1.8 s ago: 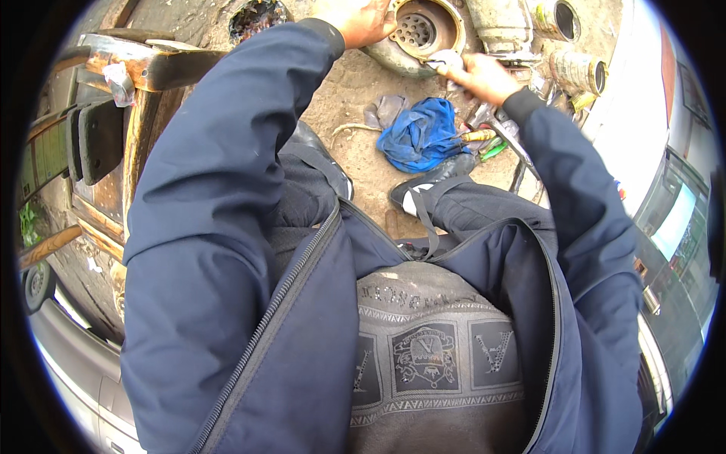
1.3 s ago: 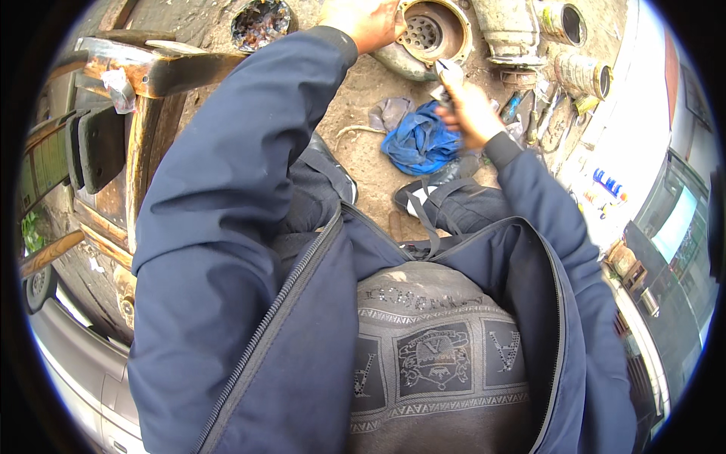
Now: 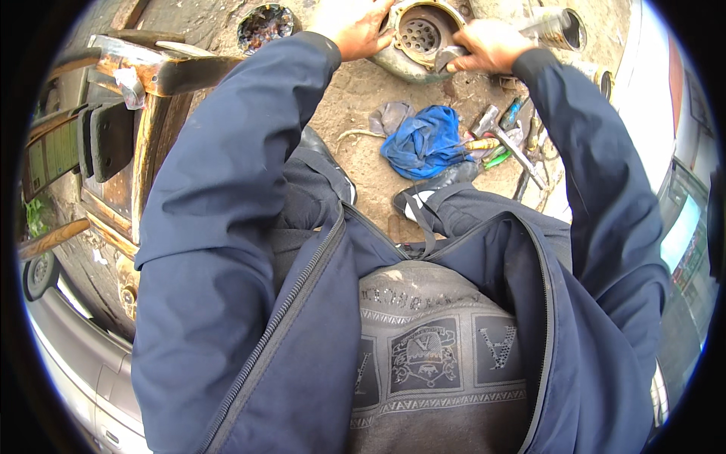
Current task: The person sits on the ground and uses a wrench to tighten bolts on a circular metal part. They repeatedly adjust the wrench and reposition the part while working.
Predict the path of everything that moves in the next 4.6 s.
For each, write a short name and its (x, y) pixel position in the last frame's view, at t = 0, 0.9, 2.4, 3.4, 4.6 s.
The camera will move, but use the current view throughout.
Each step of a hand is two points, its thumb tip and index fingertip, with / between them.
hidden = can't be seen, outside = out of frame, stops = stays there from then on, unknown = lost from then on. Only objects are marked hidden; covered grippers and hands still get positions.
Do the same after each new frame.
adjustable steel wrench: (499, 41) (492, 30) (506, 35) (412, 133) (474, 126)
round flanged metal housing with perforated plate: (422, 36) (424, 39) (428, 42) (430, 42) (434, 45)
left hand: (390, 30)/(388, 0) (395, 33)/(398, 1) (401, 34)/(401, 8) stops
right hand: (455, 65)/(467, 49) (459, 69)/(466, 49) (458, 70)/(461, 47) (444, 78)/(421, 96) (466, 89)/(464, 106)

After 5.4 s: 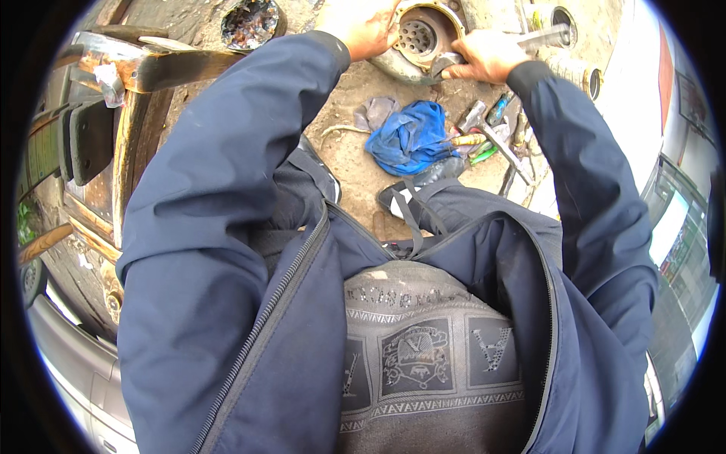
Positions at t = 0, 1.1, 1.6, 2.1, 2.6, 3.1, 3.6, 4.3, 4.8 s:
adjustable steel wrench: (505, 45) (434, 126) (475, 100) (505, 36) (430, 121) (479, 87) (387, 121) (515, 56) (458, 101)
right hand: (449, 73)/(465, 56) (439, 69)/(428, 91) (457, 89)/(466, 104) (454, 75)/(465, 57) (441, 73)/(425, 93) (439, 80)/(452, 83) (442, 73)/(410, 84) (460, 75)/(472, 56) (446, 73)/(443, 96)

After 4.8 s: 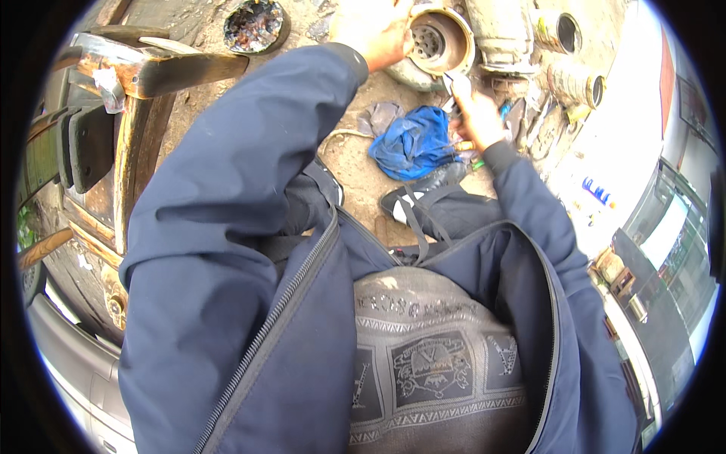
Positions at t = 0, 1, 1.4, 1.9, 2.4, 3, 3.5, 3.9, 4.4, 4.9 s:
adjustable steel wrench: (463, 108) (401, 131) (497, 98) (507, 46) (396, 129) (496, 89) (423, 142) (451, 138) (508, 75) (489, 92)
left hand: (406, 26)/(401, 4) (404, 27)/(400, 6) (407, 31)/(405, 10) (410, 31)/(407, 10) (415, 25)/(410, 4) (417, 24)/(414, 3) (418, 43)/(420, 6) (380, 44)/(396, 10) (400, 35)/outside (402, 26)/(395, 2)
right hand: (452, 80)/(447, 102) (451, 81)/(422, 93) (473, 92)/(489, 92) (463, 80)/(477, 62) (450, 82)/(422, 93) (451, 86)/(467, 89) (454, 90)/(430, 99) (453, 94)/(442, 109) (450, 83)/(467, 72) (436, 90)/(455, 88)

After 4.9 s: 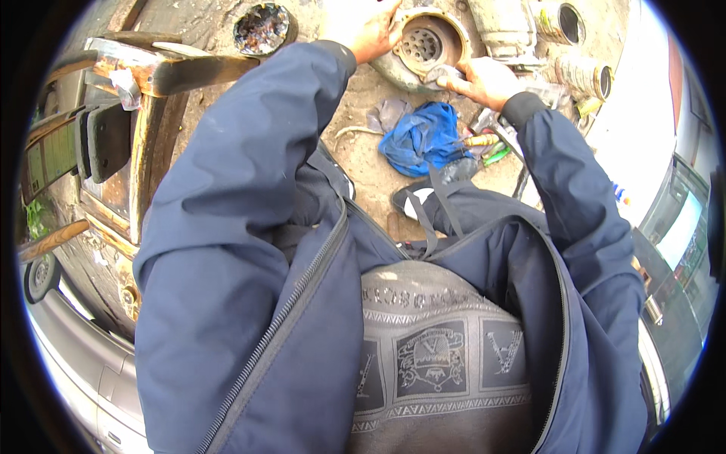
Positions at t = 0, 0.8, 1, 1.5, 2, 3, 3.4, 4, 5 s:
adjustable steel wrench: (493, 84) (477, 100) (498, 49) (430, 139) (512, 85) (412, 147) (503, 69) (458, 137) (467, 112)
left hand: (401, 23)/outside (408, 25)/(404, 9) (410, 26)/(409, 7) (406, 30)/(399, 8) (394, 52)/(409, 6) (402, 42)/(406, 8) (399, 44)/(408, 9) (403, 48)/(404, 14) (397, 48)/(417, 12)
right hand: (440, 84)/(460, 82) (440, 90)/(458, 92) (452, 83)/(464, 63) (453, 91)/(434, 105) (456, 87)/(478, 81) (442, 89)/(419, 104) (454, 88)/(469, 77) (466, 89)/(452, 107) (450, 81)/(457, 103)

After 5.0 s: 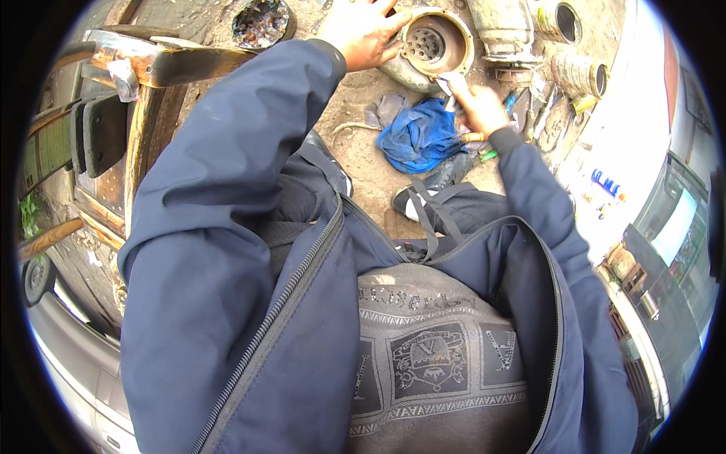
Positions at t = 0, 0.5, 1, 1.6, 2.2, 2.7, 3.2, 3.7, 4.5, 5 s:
adjustable steel wrench: (465, 108) (477, 94) (400, 128) (484, 156) (479, 118) (500, 47) (504, 46) (504, 63) (508, 69) (428, 135)
left hand: (398, 43)/(418, 8) (395, 45)/(424, 9) (398, 46)/(422, 9) (432, 60)/(421, 58) (461, 36)/(446, 30) (403, 52)/(413, 8) (397, 50)/(421, 12) (393, 46)/(422, 10) (400, 44)/(427, 8) (403, 44)/(432, 6)
right hand: (449, 77)/(455, 98) (447, 83)/(461, 91) (446, 76)/(416, 92) (503, 120)/(485, 132) (455, 106)/(468, 114) (462, 75)/(469, 57) (460, 77)/(468, 56) (451, 82)/(469, 71) (457, 81)/(473, 71) (458, 78)/(437, 93)

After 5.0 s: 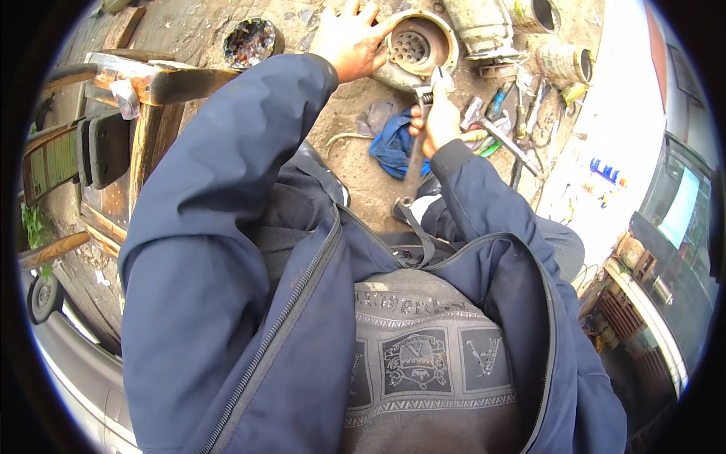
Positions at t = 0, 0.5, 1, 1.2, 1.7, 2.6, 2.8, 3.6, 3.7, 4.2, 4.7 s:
adjustable steel wrench: (419, 138) (501, 78) (490, 38) (469, 90) (458, 107) (436, 142) (443, 138) (470, 33) (487, 39) (408, 142) (466, 121)
left hand: (383, 51)/(405, 11) (377, 67)/(410, 11) (379, 57)/(399, 16) (378, 55)/(392, 19) (381, 57)/(391, 28) (384, 61)/(395, 24) (383, 69)/(397, 23) (385, 56)/(399, 18) (387, 55)/(399, 17) (390, 50)/(401, 11) (387, 52)/(404, 14)
right hand: (442, 79)/(423, 96) (450, 85)/(470, 76) (449, 78)/(461, 61) (432, 74)/(446, 88) (435, 84)/(444, 95) (450, 84)/(429, 100) (454, 84)/(439, 103) (451, 77)/(455, 55) (450, 79)/(464, 61) (440, 79)/(419, 96) (458, 77)/(451, 98)

